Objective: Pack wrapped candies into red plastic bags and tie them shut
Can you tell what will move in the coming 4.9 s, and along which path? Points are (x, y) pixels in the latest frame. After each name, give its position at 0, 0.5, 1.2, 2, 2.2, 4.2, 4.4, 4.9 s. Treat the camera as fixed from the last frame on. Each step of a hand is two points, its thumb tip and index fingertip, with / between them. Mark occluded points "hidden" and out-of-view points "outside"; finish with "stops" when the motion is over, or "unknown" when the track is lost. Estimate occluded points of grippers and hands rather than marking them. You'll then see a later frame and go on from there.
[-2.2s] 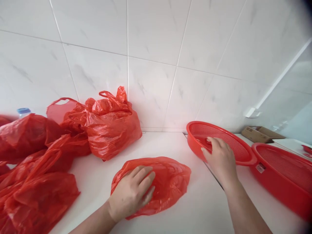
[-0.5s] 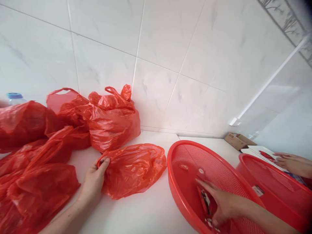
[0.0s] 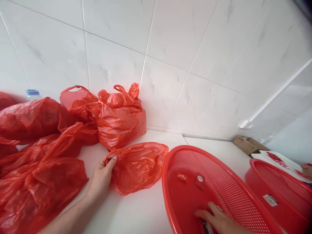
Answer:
red plastic colander basket: (214, 195) (214, 195) (214, 195) (214, 195) (214, 195) hidden (246, 185) (246, 185)
handful of wrapped candies: (212, 201) (211, 193) (134, 172) stops
few small wrapped candies: (193, 179) (193, 179) (193, 179) (197, 181) hidden (143, 164) stops

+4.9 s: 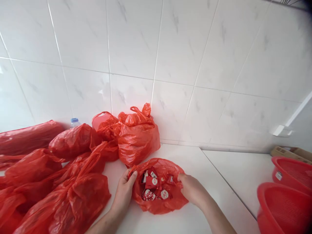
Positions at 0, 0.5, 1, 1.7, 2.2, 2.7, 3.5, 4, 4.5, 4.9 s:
red plastic bag: (158, 187) (183, 174) (204, 207) (198, 204) (191, 205) (187, 205) (162, 206) (21, 162) outside (54, 161)
left hand: (139, 170)/(140, 169) (157, 150)/(152, 141) (174, 176)/(179, 167) (175, 173)/(177, 182) (171, 175)/(173, 180) outside (141, 212)/(151, 209) (29, 162)/(14, 140) (49, 184)/(45, 172) (119, 133)/(118, 123)
right hand: (184, 187)/(181, 186) (220, 149)/(217, 151) (198, 176)/(185, 155) (199, 168)/(178, 171) (188, 173)/(178, 171) (186, 168)/(181, 166) (188, 170)/(186, 168) (186, 171)/(184, 170) unknown

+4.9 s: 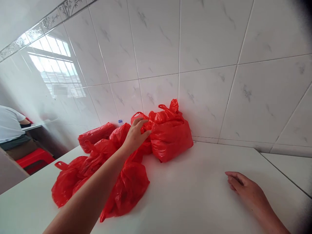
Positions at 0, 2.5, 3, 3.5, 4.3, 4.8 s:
large red bag stuffed with bags: (171, 135) hidden hidden (170, 133) (166, 138) (164, 138)
bunch of empty red plastic bags: hidden (241, 123) (248, 145) (219, 157) stops
red plastic bag: hidden hidden (284, 163) (284, 163) outside (306, 150)
left hand: (150, 130)/(148, 121) (229, 120)/(230, 118) (224, 163)/(235, 142) (191, 156)/(196, 147) (169, 134)/(168, 124) (185, 194)/(194, 190)

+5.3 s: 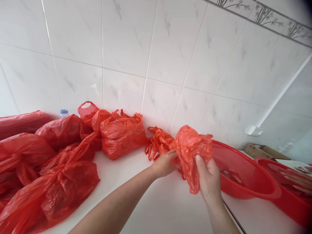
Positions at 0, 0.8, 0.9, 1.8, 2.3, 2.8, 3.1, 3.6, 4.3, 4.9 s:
red plastic colander basket: (241, 170) (241, 170) (241, 170) (241, 170) (241, 170) (241, 170) (241, 170) (241, 170) (229, 166) (247, 201)
red plastic bag: (193, 155) (163, 176) (163, 177) (165, 189) (155, 179) (157, 201) (164, 210) (160, 203) (163, 199) (165, 206)
left hand: (180, 168)/(186, 160) (131, 163)/(131, 165) (130, 162)/(132, 161) (139, 169)/(132, 173) (164, 225)/(163, 230) (126, 222)/(134, 211) (147, 218)/(150, 213) (154, 194)/(155, 192) (136, 200)/(138, 176) (133, 194)/(136, 182)
right hand: (197, 156)/(194, 152) (185, 179)/(184, 178) (182, 183)/(182, 181) (165, 197)/(165, 208) unknown

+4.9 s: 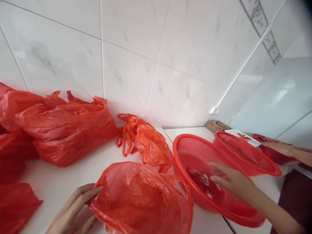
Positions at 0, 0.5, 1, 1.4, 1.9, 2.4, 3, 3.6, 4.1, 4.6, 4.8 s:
red plastic colander basket: (214, 177) (220, 183) stops
red plastic bag: (141, 200) (143, 204) (145, 208) (136, 216) (144, 214) (143, 216) outside outside hidden outside (111, 228)
handful of wrapped candies: (202, 182) (196, 171) (190, 161) (138, 200) (134, 205) (134, 205) (134, 205) (134, 205) hidden hidden hidden
small wrapped candy: hidden hidden hidden (210, 181) (201, 183) (196, 184) (174, 201) (144, 223) hidden hidden hidden

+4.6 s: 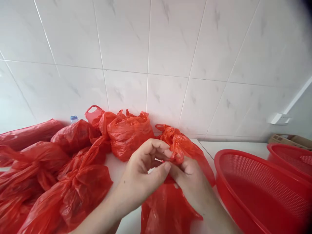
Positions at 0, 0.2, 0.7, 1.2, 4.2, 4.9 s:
red plastic bag: (168, 205) (171, 197) (172, 194) (166, 192) (40, 175) (40, 175)
red plastic bag: hidden hidden hidden hidden (179, 168) (154, 194)
left hand: (170, 163)/(170, 155) (172, 174)/(176, 164) (162, 156)/(158, 162) (159, 165)/(158, 168) (129, 165)/(132, 165) (130, 171)/(137, 163)
right hand: (163, 162)/(164, 169) (171, 152)/(174, 170) (173, 164)/(162, 164) (173, 154)/(165, 153) (197, 140)/(192, 141) (158, 186)/(157, 174)

